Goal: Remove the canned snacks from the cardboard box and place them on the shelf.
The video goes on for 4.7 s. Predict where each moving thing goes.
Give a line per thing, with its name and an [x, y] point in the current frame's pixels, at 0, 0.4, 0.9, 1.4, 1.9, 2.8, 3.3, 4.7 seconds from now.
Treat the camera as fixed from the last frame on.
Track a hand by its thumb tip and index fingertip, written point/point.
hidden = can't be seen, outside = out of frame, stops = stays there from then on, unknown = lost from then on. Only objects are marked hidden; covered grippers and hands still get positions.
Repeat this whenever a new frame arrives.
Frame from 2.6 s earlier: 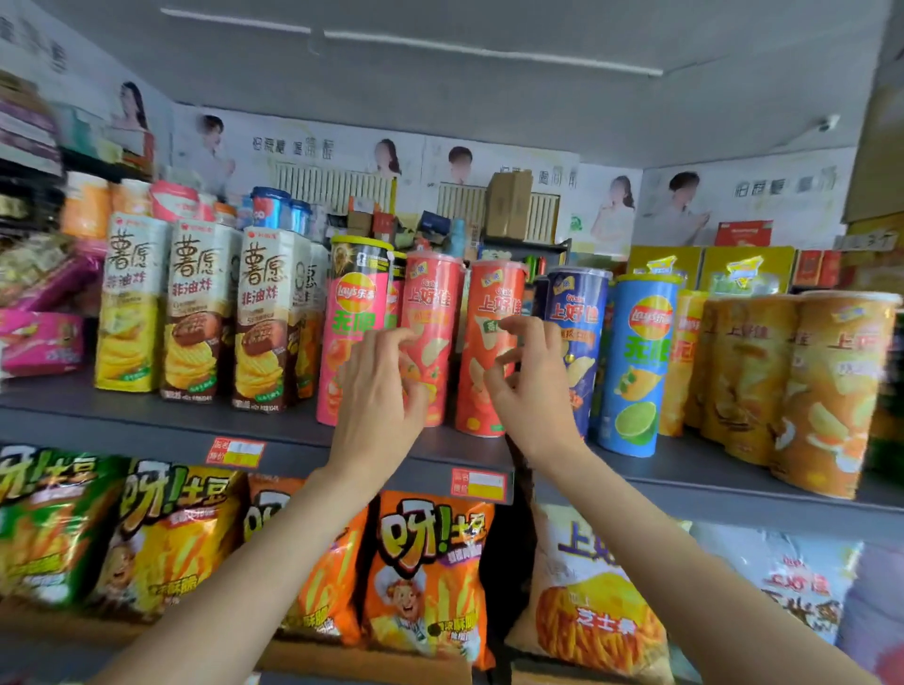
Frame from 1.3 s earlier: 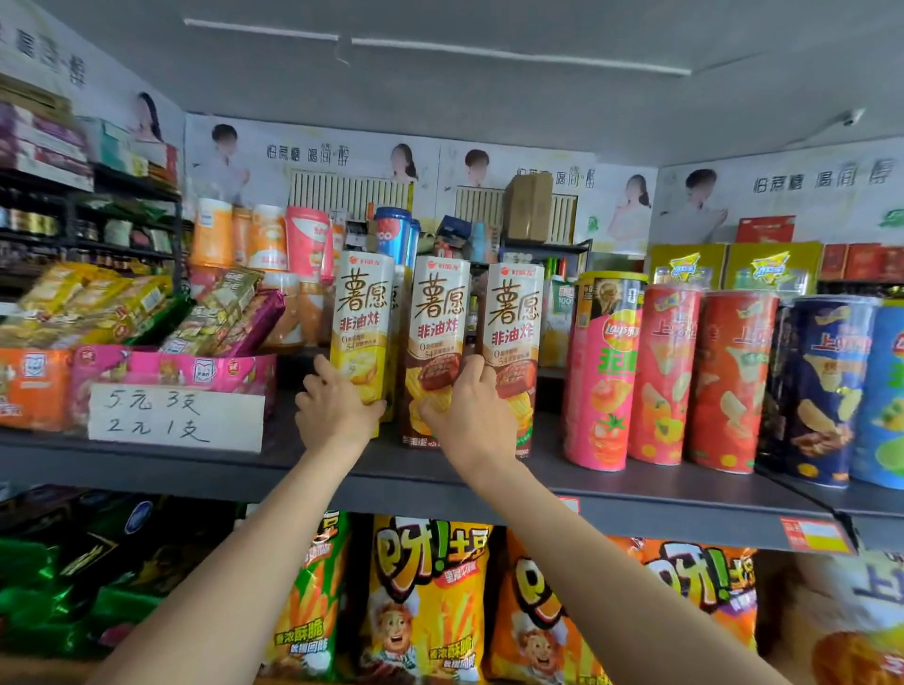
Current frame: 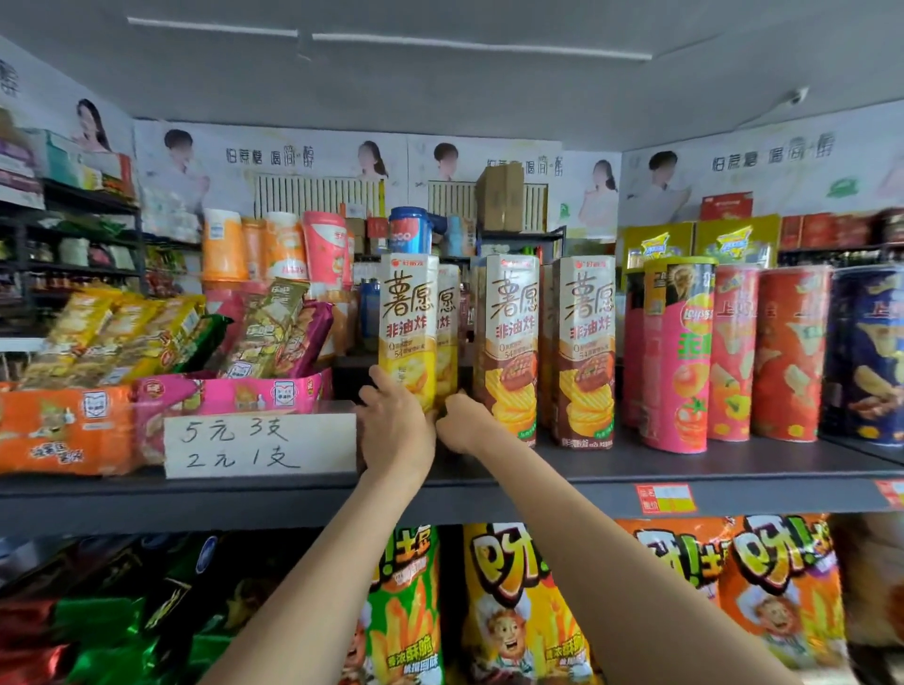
yellow chip box: [408, 346] [407, 343] [433, 349] stops
left hand: [427, 409]/[372, 363] [425, 408]/[370, 363] [455, 409]/[398, 368] [461, 409]/[405, 378] [463, 409]/[407, 373] [546, 397]/[476, 338] [540, 407]/[484, 369] [695, 406]/[627, 355]
right hand: [439, 415]/[447, 410] [435, 415]/[439, 434] [498, 383]/[543, 338] [474, 410]/[538, 346] [475, 409]/[542, 339] [547, 401]/[606, 365] [549, 403]/[600, 379] [695, 381]/[682, 390]

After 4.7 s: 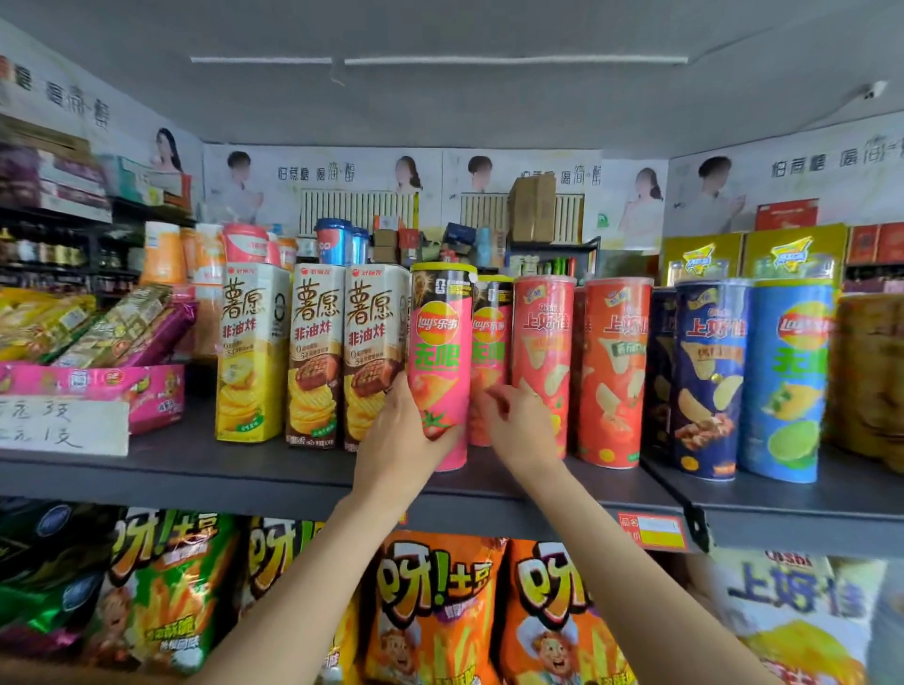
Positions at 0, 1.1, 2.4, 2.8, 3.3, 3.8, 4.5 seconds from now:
pink Lay's can: [439, 366] [404, 363] [436, 363] [435, 363] [435, 358] [417, 339] [417, 339]
pink Oishi can: [542, 363] [542, 363] [542, 363] [542, 363] [534, 369] [545, 362] [480, 377]
left hand: [466, 418]/[411, 363] [447, 418]/[380, 365] [465, 424]/[417, 369] [478, 417]/[420, 369] [473, 414]/[419, 363] [536, 405]/[483, 350] [509, 405]/[446, 359]
right hand: [484, 394]/[482, 402] [486, 276]/[478, 270] [443, 411]/[480, 401] [535, 322]/[568, 264] [516, 288]/[547, 265] [504, 277]/[560, 248] [529, 327]/[539, 262]

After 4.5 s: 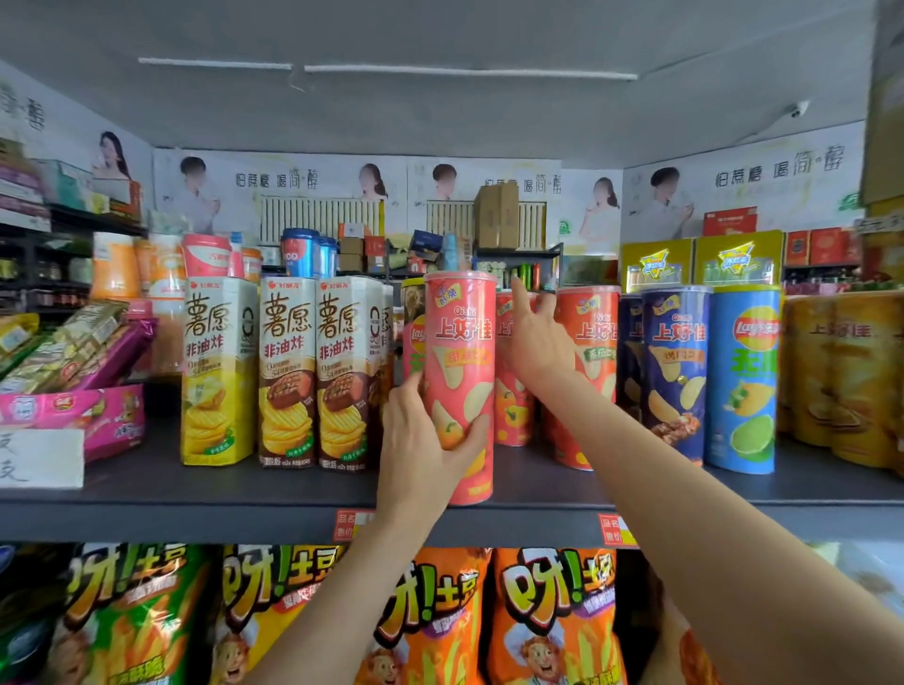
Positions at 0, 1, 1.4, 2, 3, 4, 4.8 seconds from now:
pink Lay's can: [414, 346] [414, 346] [414, 346] [426, 379] stops
pink Oishi can: [459, 387] [452, 389] [498, 388] [504, 386] [489, 388] [635, 389] [635, 389]
red Oishi tomato can: [588, 360] [588, 360] [588, 360] [588, 360] [588, 360] [654, 387] [610, 394]
left hand: [491, 415]/[426, 370] [487, 415]/[425, 367] [536, 408]/[464, 364] [450, 431]/[383, 393] [441, 448]/[396, 416] [582, 407]/[543, 386] [585, 414]/[526, 382]
right hand: [505, 335]/[513, 272] [498, 303]/[514, 286] [523, 311]/[535, 338] [477, 437]/[530, 417] [478, 433]/[535, 416] [568, 409]/[614, 394] [569, 374]/[595, 352]

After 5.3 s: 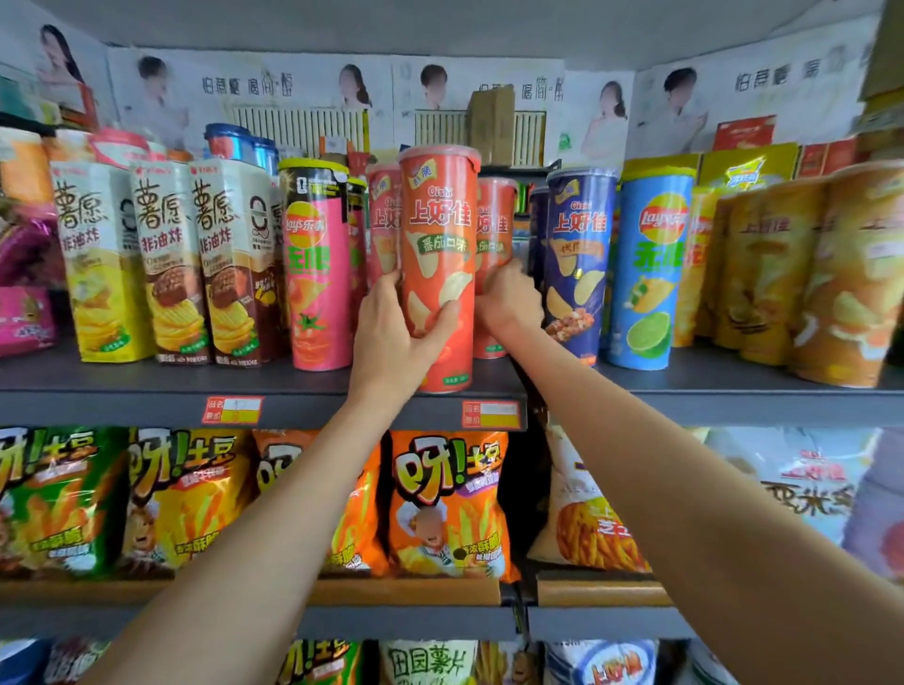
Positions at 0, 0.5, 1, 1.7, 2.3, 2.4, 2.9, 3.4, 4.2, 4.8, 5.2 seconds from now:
pink Oishi can: [384, 240] [384, 240] [384, 240] [397, 261] [402, 270] stops
red Oishi tomato can: [439, 268] [452, 272] [493, 272] stops
dark blue Oishi can: [578, 266] [578, 266] [578, 266] [578, 266] [578, 266] [578, 266] [578, 268] [580, 275] [561, 278] [559, 271] [566, 274]
dark blue Oishi can: [538, 240] [538, 240] [538, 240] [538, 240] [538, 240] [538, 240] hidden hidden [578, 263] [578, 252] hidden
blue Lay's lime can: [650, 268] [650, 268] [650, 268] [650, 268] [650, 268] [650, 268] [650, 268] [648, 272] [687, 268] stops
left hand: [458, 301]/[409, 275] [471, 301]/[424, 275] [456, 313]/[424, 273] [413, 312]/[387, 268] [446, 307]/[430, 264] [476, 298]/[467, 250] [583, 314]/[540, 283] [598, 319]/[552, 304] [591, 336]/[534, 293] [585, 332]/[524, 289] [593, 330]/[538, 303]
right hand: [460, 283]/[507, 273] [506, 245]/[508, 269] [472, 315]/[509, 310] [458, 307]/[511, 304] [494, 284]/[532, 289] [564, 262]/[587, 263] [571, 315]/[595, 307] [618, 315]/[658, 302] [567, 286]/[583, 290] [557, 295]/[578, 295] [597, 272]/[598, 292]

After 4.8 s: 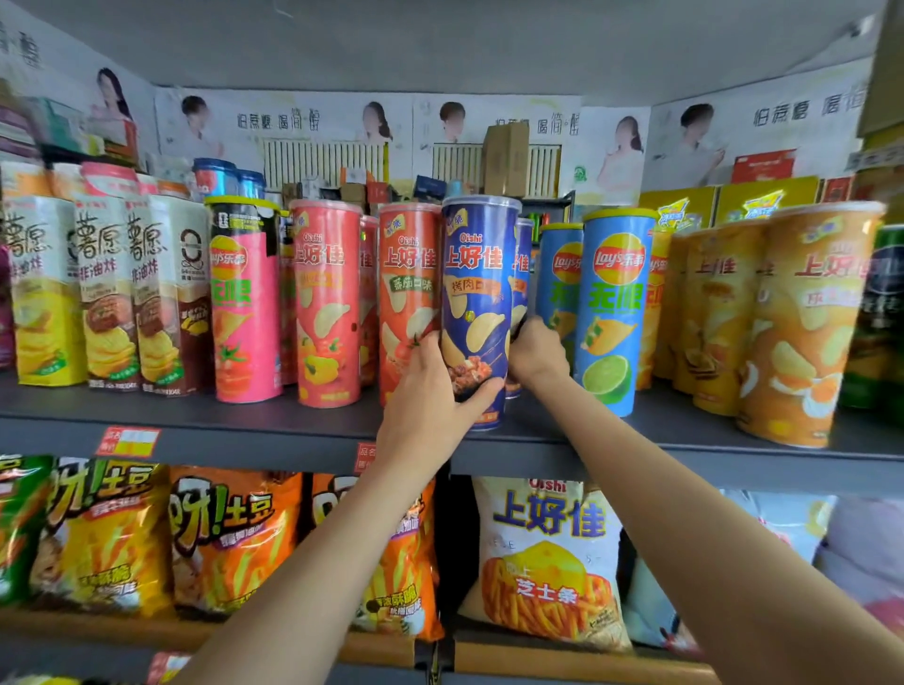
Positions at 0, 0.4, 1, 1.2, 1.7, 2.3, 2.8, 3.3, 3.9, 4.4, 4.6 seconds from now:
dark blue Oishi can: [477, 311] [488, 313] [499, 313] stops
blue Lay's lime can: [613, 312] [613, 312] [613, 312] [613, 312] [615, 314] [584, 315] [577, 316] [585, 314] stops
blue Lay's lime can: [559, 290] [559, 290] [559, 290] [559, 290] [559, 290] [559, 290] [578, 302] hidden hidden hidden hidden
yellow Lay's can: [655, 308] [655, 308] [655, 308] [655, 308] [655, 308] [655, 308] [655, 308] [655, 308] [647, 307] [633, 304] [633, 305]
left hand: [500, 376]/[445, 327] [513, 373]/[462, 342] [450, 369]/[440, 332] [438, 380]/[437, 345] [540, 378]/[544, 346] [623, 385]/[548, 334] [602, 385]/[545, 333] [613, 383]/[555, 342] [609, 370]/[545, 324] [605, 368]/[552, 304] [607, 369]/[551, 306]
right hand: [496, 332]/[523, 333] [518, 313]/[526, 332] [476, 365]/[512, 347] [478, 364]/[514, 346] [589, 333]/[653, 309] [607, 319]/[609, 335] [572, 340]/[583, 336] [628, 314]/[616, 324] [625, 323]/[660, 313] [602, 341]/[658, 322] [598, 345]/[658, 326]

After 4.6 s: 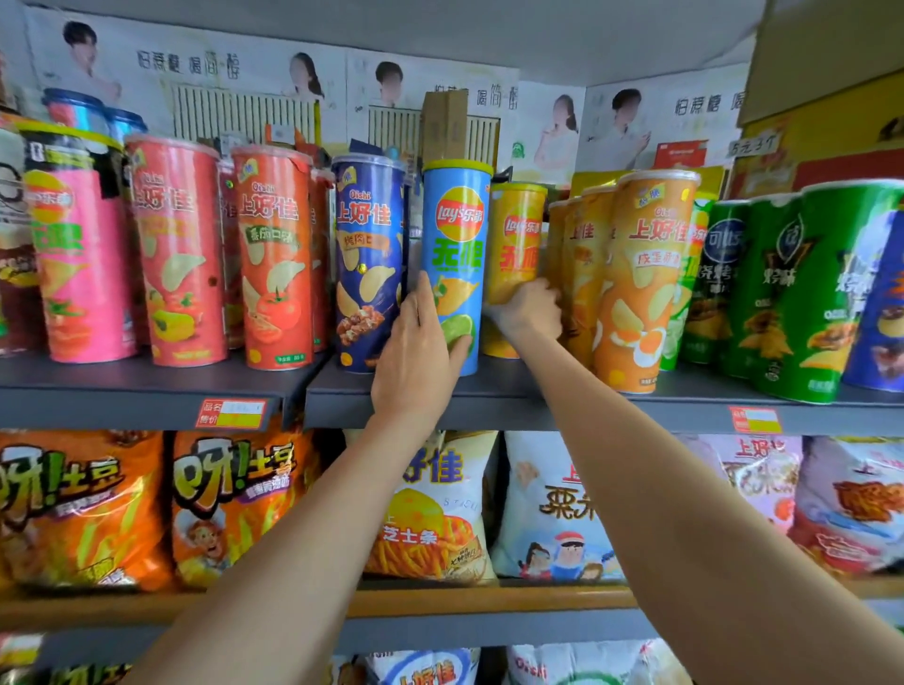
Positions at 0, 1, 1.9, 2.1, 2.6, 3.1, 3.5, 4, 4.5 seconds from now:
yellow Lay's can: [513, 268] [531, 273] [539, 274] stops
orange Oishi egg yolk can: [644, 281] [644, 281] [631, 275] [625, 273] [622, 285] [615, 283] [622, 282] [631, 276] [631, 276]
left hand: [468, 324]/[416, 263] [488, 334]/[461, 284] [631, 370]/[594, 313] [617, 362]/[581, 305] [551, 330]/[507, 293] [557, 337]/[501, 296] [554, 335]/[501, 293] [456, 354]/[414, 316] [632, 325]/[615, 277]
right hand: [476, 305]/[534, 289] [518, 294]/[568, 276] [593, 318]/[650, 308] [583, 319]/[643, 311] [593, 337]/[642, 321] [591, 333]/[632, 321] [595, 330]/[652, 303] [464, 323]/[483, 303] [699, 284]/[719, 281]

